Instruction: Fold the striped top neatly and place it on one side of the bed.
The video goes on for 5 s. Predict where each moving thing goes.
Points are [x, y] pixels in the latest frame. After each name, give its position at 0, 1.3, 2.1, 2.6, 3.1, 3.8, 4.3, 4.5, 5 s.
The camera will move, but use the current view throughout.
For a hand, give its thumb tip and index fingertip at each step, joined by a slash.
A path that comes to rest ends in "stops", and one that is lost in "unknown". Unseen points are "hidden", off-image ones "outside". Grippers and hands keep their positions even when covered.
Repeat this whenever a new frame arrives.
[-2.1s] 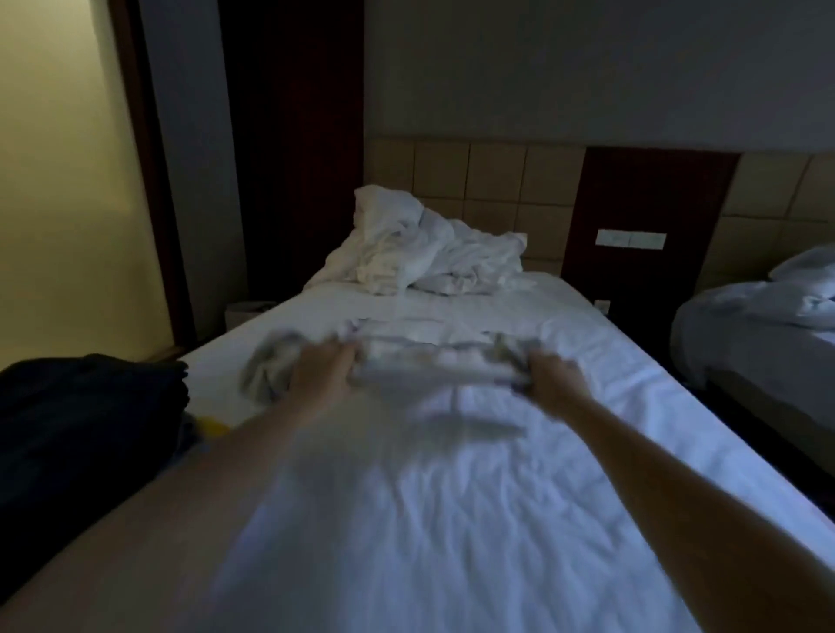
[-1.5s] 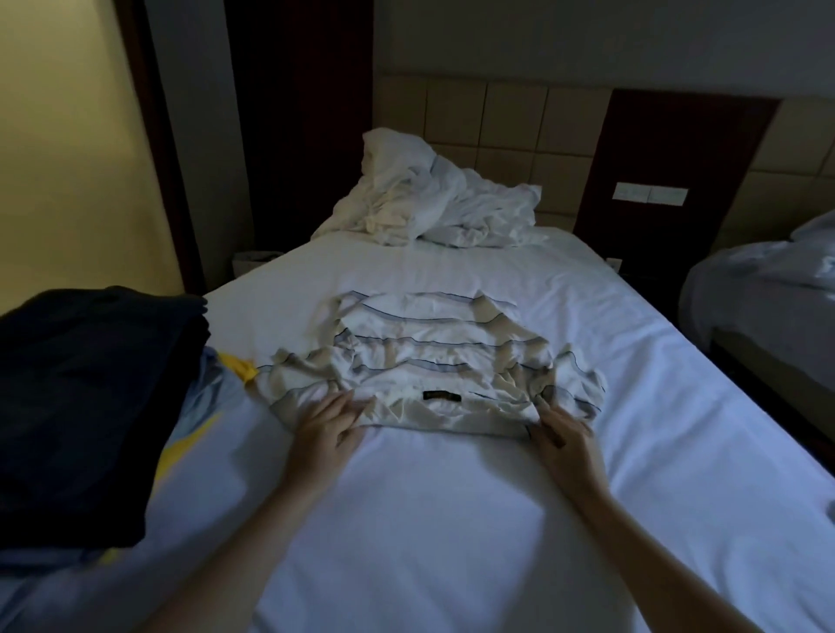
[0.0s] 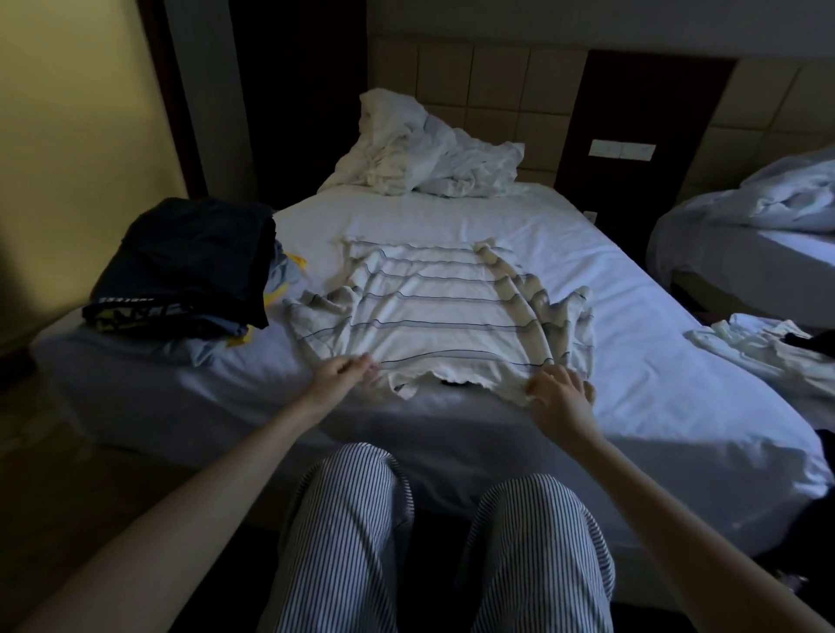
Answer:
white striped top: [441, 320] [466, 323] [467, 324] [472, 327] [461, 329] [469, 326] [471, 326] [471, 323] [464, 314]
left hand: [369, 357]/[374, 370] [398, 330]/[393, 324] [388, 302]/[392, 298] [382, 291]/[379, 290] [380, 292]/[376, 294] [383, 298]/[392, 295] [391, 311]/[392, 298] [405, 325]/[395, 301] [419, 334]/[415, 314]
right hand: [531, 398]/[527, 391] [373, 438]/[361, 400] [404, 352]/[411, 358] [343, 380]/[338, 376] [334, 391]/[325, 382] [417, 311]/[420, 314] [430, 309]/[431, 321] [435, 323]/[440, 316] [454, 320]/[453, 316]

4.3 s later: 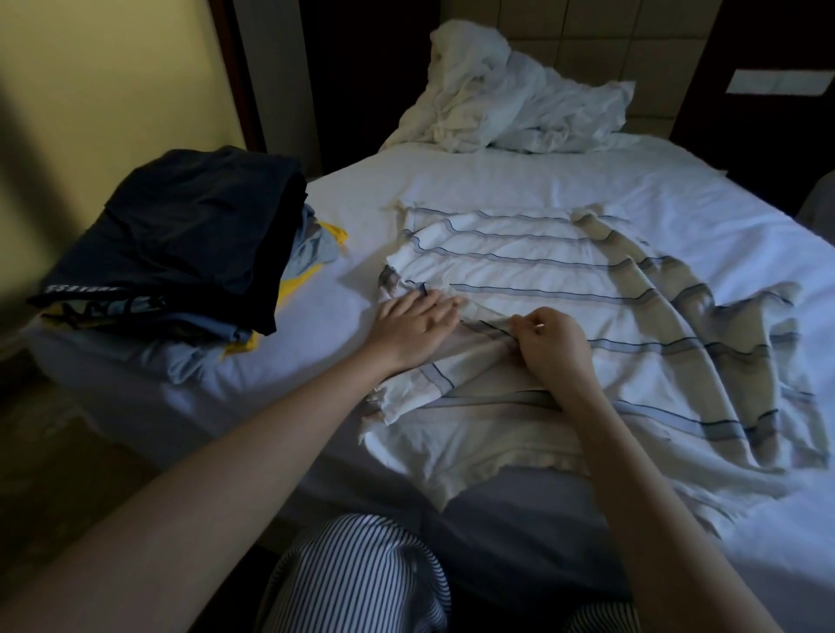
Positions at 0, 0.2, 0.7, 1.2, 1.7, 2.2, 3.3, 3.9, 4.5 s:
white striped top: [581, 342] [581, 337] [572, 325] [556, 328] [565, 322] [593, 307] [538, 325] [546, 325] [565, 361]
left hand: [455, 311]/[458, 290] [476, 333]/[461, 294] [497, 354]/[491, 317] [730, 323]/[725, 330] [812, 366]/[819, 320] outside [649, 295]/[603, 308] [611, 268]/[615, 285] [629, 338]/[609, 346]
right hand: [516, 312]/[517, 330] [523, 333]/[530, 322] [554, 334]/[551, 324] [816, 391]/[833, 383] outside outside [788, 465]/[724, 395] outside/[718, 383] [751, 472]/[703, 411]

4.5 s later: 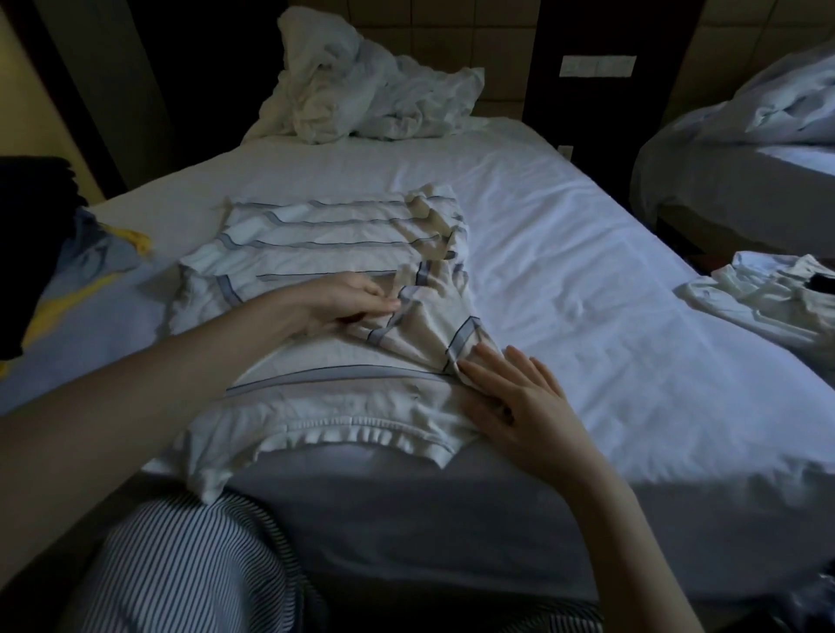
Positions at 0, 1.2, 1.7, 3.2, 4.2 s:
white striped top: [333, 333] [298, 331] [296, 321] [320, 344] [338, 336]
left hand: [403, 302]/[387, 312] [174, 446]/[204, 390] [163, 422]/[184, 392] [182, 213]/[179, 230] [263, 285]/[281, 274]
right hand: [463, 399]/[450, 356] [451, 456]/[438, 389] [467, 418]/[462, 390] [420, 197]/[424, 213] [388, 284]/[387, 272]

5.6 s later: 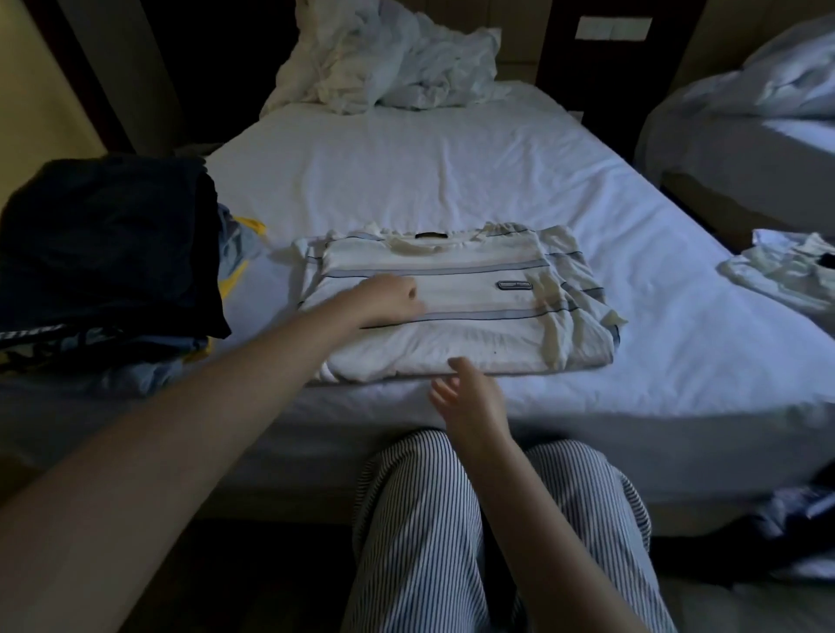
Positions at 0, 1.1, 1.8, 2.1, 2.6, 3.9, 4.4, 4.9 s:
white striped top: [457, 303] [435, 289] [431, 135] [428, 283] [426, 292] [424, 299] [425, 327] [412, 332]
left hand: [424, 305]/[406, 305] [426, 192]/[427, 199] [345, 54]/[350, 47] [347, 297]/[345, 291] [329, 317]/[307, 325] [363, 291]/[315, 280] [362, 271]/[355, 215] [376, 306]/[376, 311]
right hand: [445, 361]/[452, 370] [492, 282]/[482, 290] [544, 83]/[538, 86] [517, 284]/[514, 307] [520, 321]/[531, 345] [410, 258]/[419, 244] [444, 286]/[454, 289] [418, 294]/[443, 297]

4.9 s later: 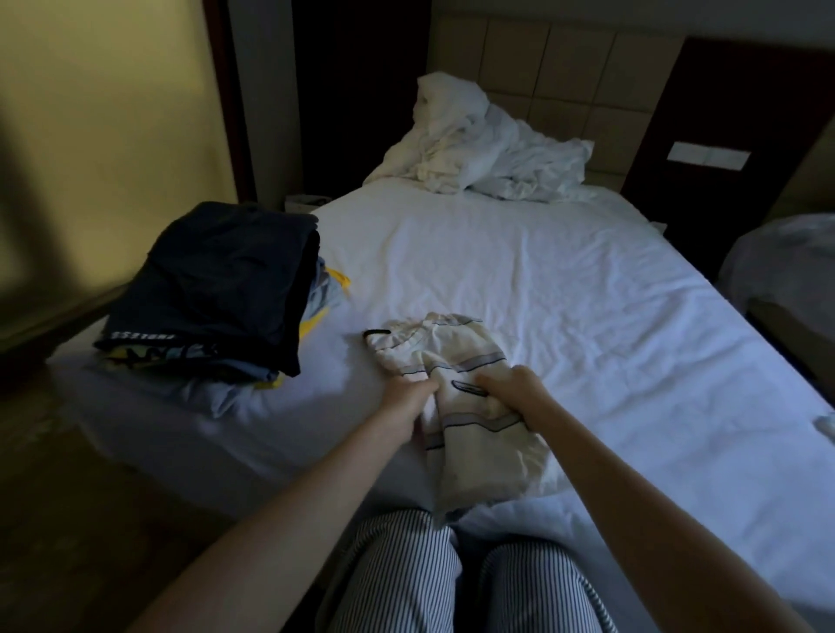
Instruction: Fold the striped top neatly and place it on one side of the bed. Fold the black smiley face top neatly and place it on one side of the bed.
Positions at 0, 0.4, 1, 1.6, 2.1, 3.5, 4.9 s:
white striped top: [463, 411] [446, 429] [333, 282] [225, 275] [225, 280] hidden hidden
black smiley face top: outside outside outside outside outside outside [832, 439]
left hand: [435, 378]/[432, 382] [412, 390]/[396, 371] [287, 198]/[308, 175] [233, 286]/[225, 256] [230, 286]/[227, 259] [827, 439]/[811, 425] [713, 364]/[731, 364]
right hand: [477, 375]/[500, 384] [482, 387]/[490, 385] [379, 240]/[375, 232] [224, 298]/[246, 270] [254, 300]/[266, 273] outside [738, 430]/[721, 410]

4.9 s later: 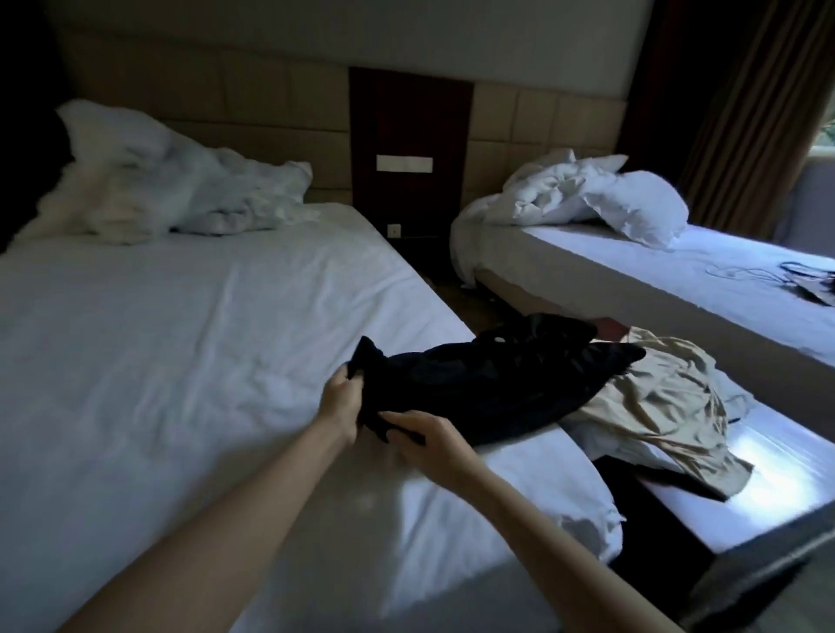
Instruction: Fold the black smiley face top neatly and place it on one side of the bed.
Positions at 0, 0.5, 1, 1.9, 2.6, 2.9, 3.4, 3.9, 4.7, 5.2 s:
black smiley face top: [496, 381] [231, 504] [141, 565] [228, 561] outside outside [16, 623] [89, 571] [56, 566] outside
left hand: [368, 369]/[378, 365] [38, 479]/[27, 457] [190, 554]/[226, 477] [284, 458]/[264, 418] outside/[315, 583] outside/[109, 606] [33, 376]/[27, 356] [50, 352]/[1, 370] [13, 372]/outside outside
right hand: [388, 431]/[376, 415] [223, 467]/[243, 445] [238, 565]/[225, 537] [340, 489]/[347, 436] [282, 506]/[251, 481] [268, 597]/[275, 585] [323, 338]/[353, 347] [401, 331]/[415, 326] [368, 337]/[388, 295] [322, 277]/[325, 190]

